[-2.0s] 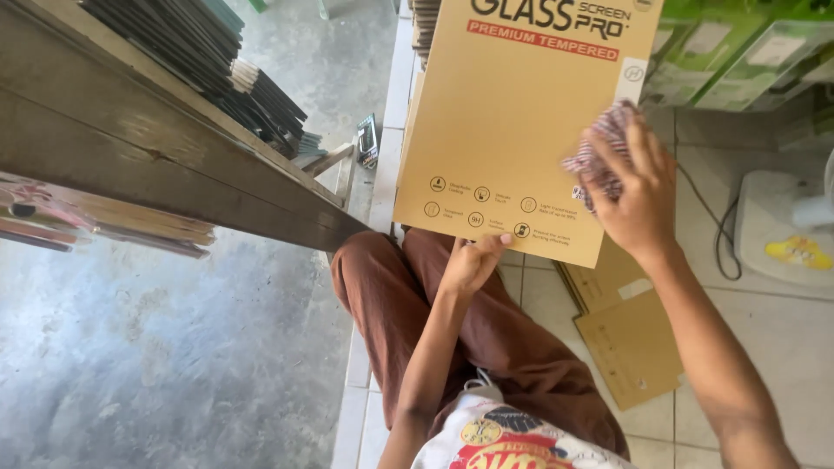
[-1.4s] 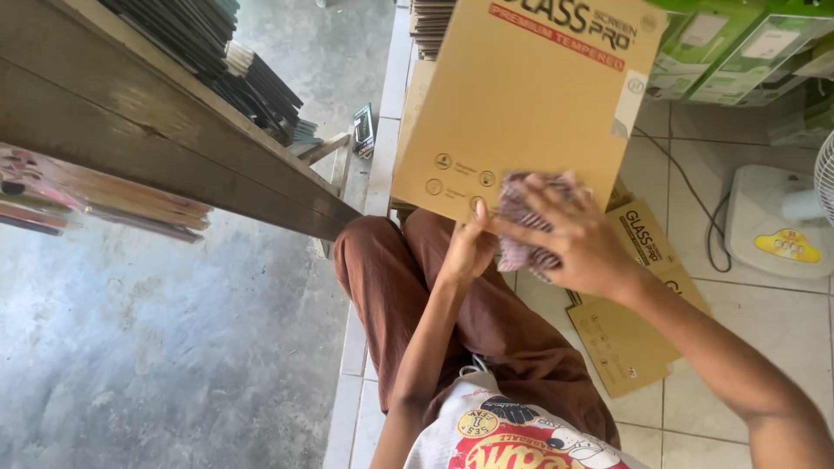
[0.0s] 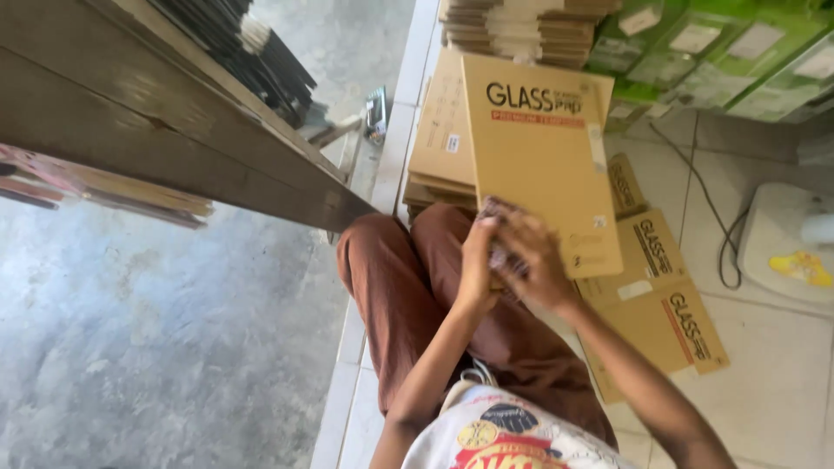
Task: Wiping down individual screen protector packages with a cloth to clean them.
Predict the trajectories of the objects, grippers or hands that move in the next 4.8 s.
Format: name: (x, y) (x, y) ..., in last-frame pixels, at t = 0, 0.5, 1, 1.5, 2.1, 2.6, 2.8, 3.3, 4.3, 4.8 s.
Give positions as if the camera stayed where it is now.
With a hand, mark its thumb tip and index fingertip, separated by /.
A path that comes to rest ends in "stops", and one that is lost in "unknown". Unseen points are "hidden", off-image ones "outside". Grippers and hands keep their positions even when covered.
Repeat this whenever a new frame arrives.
tan Glass Pro screen protector package: (541, 169) (545, 164) (525, 154) (531, 156) (525, 147) (527, 152) (521, 143) (523, 141) (523, 152) (503, 155)
checkered cloth: (506, 244) (550, 240) (543, 201) (531, 224) (588, 185) (542, 147) (513, 200) (533, 135) (529, 84) (559, 149)
left hand: (486, 222)/(500, 208) (492, 213)/(508, 208) (478, 214)/(493, 207) (496, 215)/(500, 200) (483, 203)/(497, 193) (466, 210)/(487, 196) (466, 203)/(478, 187) (482, 199)/(480, 179) (499, 222)/(485, 194) (490, 223)/(476, 193)
right hand: (494, 252)/(495, 213) (552, 245)/(559, 203) (540, 204)/(551, 166) (534, 224)/(549, 183) (584, 176)/(592, 150) (541, 148)/(531, 119) (524, 194)/(519, 161) (536, 149)/(546, 112) (523, 85)/(527, 55) (557, 144)/(567, 117)

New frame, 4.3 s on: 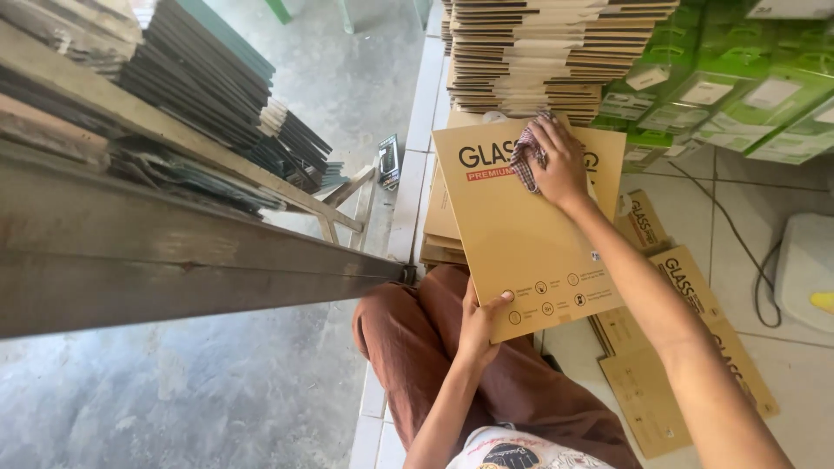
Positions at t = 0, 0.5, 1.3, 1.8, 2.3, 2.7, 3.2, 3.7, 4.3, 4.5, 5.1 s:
tan Glass Pro screen protector package: (529, 224) (510, 226) (528, 223) (518, 214) (525, 212) (522, 213) (526, 213) (525, 220) (539, 218) (539, 220) (527, 223)
checkered cloth: (533, 152) (565, 214) (541, 244) (502, 210) (481, 182) (487, 241) (470, 209) (511, 276) (518, 277) (525, 140) (497, 187)
left hand: (508, 295)/(493, 263) (499, 293)/(485, 261) (464, 259)/(483, 254) (451, 254)/(471, 243) (464, 252)/(470, 233) (480, 263)/(460, 232) (500, 281)/(465, 233) (478, 259)/(484, 235) (497, 262)/(497, 234) (521, 285)/(497, 236) (485, 274)/(476, 245)
right hand: (527, 154)/(530, 126) (563, 209)/(572, 183) (542, 245)/(531, 212) (517, 229)/(491, 193) (487, 189)/(472, 154) (492, 246)/(462, 220) (467, 200)/(442, 183) (507, 286)/(511, 240) (515, 285)/(510, 244) (526, 149)/(521, 115) (502, 191)/(486, 170)

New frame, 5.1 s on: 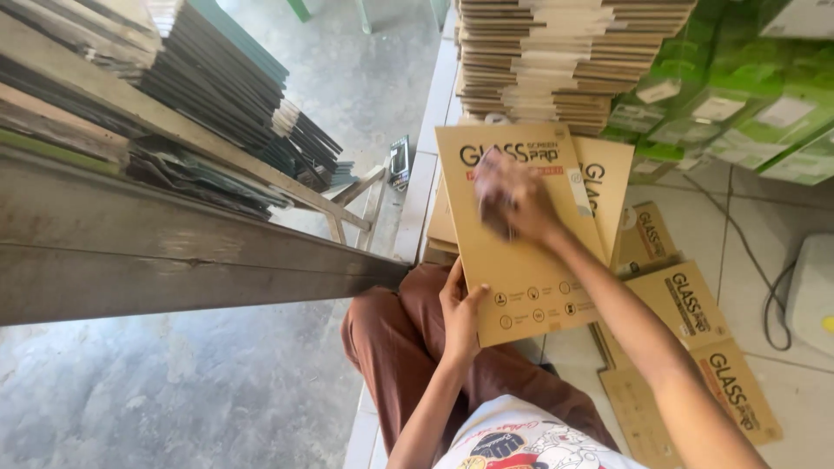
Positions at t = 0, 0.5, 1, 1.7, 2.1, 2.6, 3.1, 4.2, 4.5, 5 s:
checkered cloth: (495, 193) (498, 154) (463, 224) (506, 288) (547, 304) (538, 141) (540, 140) (542, 311) (495, 181) (564, 274)
left hand: (481, 278)/(473, 249) (486, 287)/(468, 255) (475, 275)/(471, 249) (486, 274)/(474, 245) (481, 270)/(481, 244) (497, 272)/(472, 242) (503, 271)/(470, 236) (511, 268)/(480, 225) (536, 268)/(502, 225) (503, 266)/(493, 238)
right hand: (501, 197)/(485, 175) (505, 156)/(487, 137) (468, 227)/(445, 202) (514, 289)/(495, 258) (543, 307)/(540, 273) (531, 146)/(523, 121) (541, 144)/(535, 116) (536, 310)/(525, 273) (492, 182)/(479, 155) (553, 274)/(552, 242)

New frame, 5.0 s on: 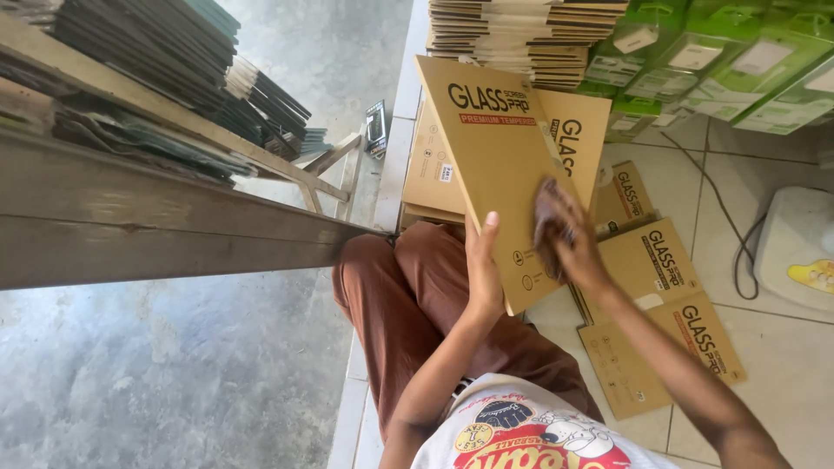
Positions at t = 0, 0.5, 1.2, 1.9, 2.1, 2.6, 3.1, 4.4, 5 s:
tan Glass Pro screen protector package: (508, 182) (509, 188) (497, 186) (505, 181) (503, 190) (505, 168) (509, 169) (512, 161) (503, 179)
checkered cloth: (551, 228) (508, 96) (547, 217) (525, 248) (513, 176) (498, 247) (526, 260) (513, 261) (564, 203)
left hand: (489, 217)/(480, 190) (504, 254)/(477, 205) (490, 235)/(457, 210) (485, 230)/(484, 210) (497, 236)/(488, 215) (469, 224)/(491, 211) (479, 216)/(487, 199) (458, 215)/(482, 196) (482, 212)/(478, 192)
right hand: (540, 229)/(540, 196) (492, 97)/(495, 74) (537, 227)/(537, 193) (521, 253)/(528, 208) (510, 186)/(512, 144) (508, 261)/(494, 211) (530, 265)/(522, 220) (513, 270)/(494, 233) (555, 209)/(563, 168)

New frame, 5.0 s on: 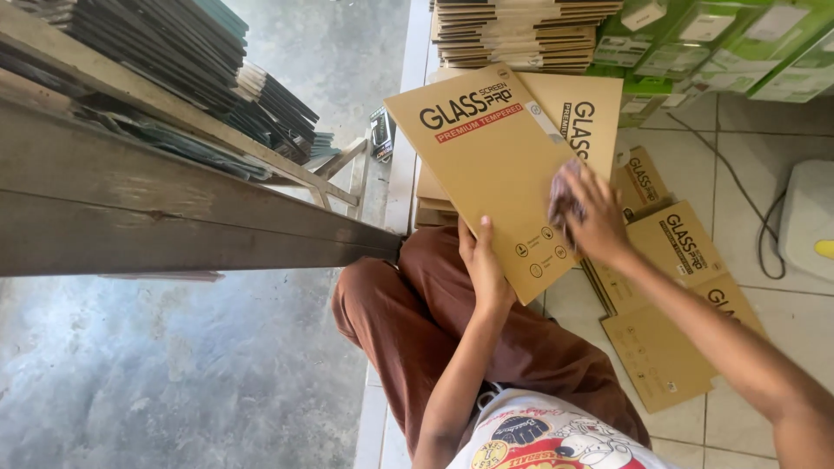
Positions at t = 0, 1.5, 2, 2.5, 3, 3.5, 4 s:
tan Glass Pro screen protector package: (503, 180) (492, 183) (487, 177) (479, 184) (524, 114) (668, 167) (684, 151)
checkered cloth: (567, 198) (525, 254) (468, 110) (505, 249) (656, 88) (799, 183) (543, 212)
left hand: (484, 216)/(479, 195) (460, 229)/(473, 202) (471, 218)/(461, 202) (461, 224)/(463, 199) (453, 229)/(440, 199) (503, 209)/(478, 192) (530, 203)/(503, 187)
right hand: (559, 205)/(563, 163) (521, 261)/(505, 221) (467, 113)/(460, 81) (510, 238)/(483, 211) (685, 70)/(659, 70) (795, 225)/(830, 169) (490, 248)/(515, 208)

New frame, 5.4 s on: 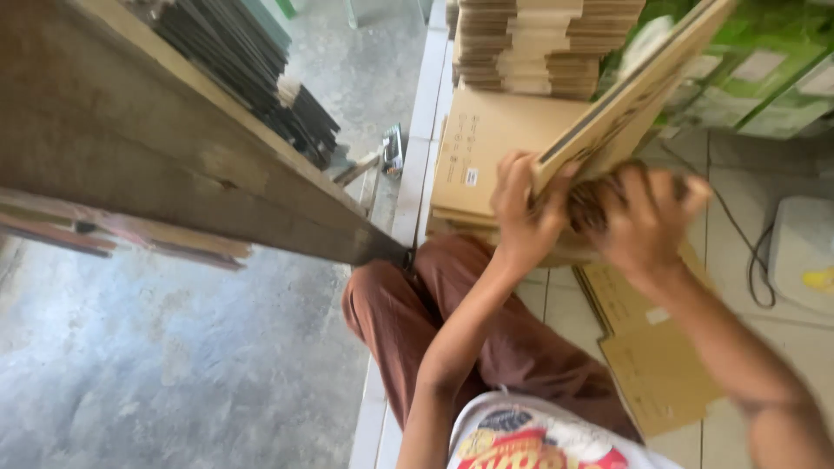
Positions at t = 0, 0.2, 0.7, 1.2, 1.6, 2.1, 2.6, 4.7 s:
tan Glass Pro screen protector package: (623, 111) (593, 107) (663, 106) (636, 120) (621, 120) (600, 129) (601, 138) (565, 111)
checkered cloth: (597, 206) (646, 179) (607, 211) (647, 187) (672, 127) (661, 114) (652, 114) (680, 39)
left hand: (558, 169)/(538, 167) (537, 161)/(522, 150) (589, 220)/(571, 195) (585, 220)/(581, 197) (575, 221)/(579, 193) (568, 218)/(566, 195) (562, 219)/(560, 201) (531, 186)/(527, 182)
right hand: (591, 198)/(606, 194) (646, 183)/(658, 177) (588, 231)/(600, 206) (623, 176)/(660, 177) (659, 111)/(684, 128) (657, 91)/(671, 106) (656, 94)/(670, 105) (752, 17)/(723, 21)

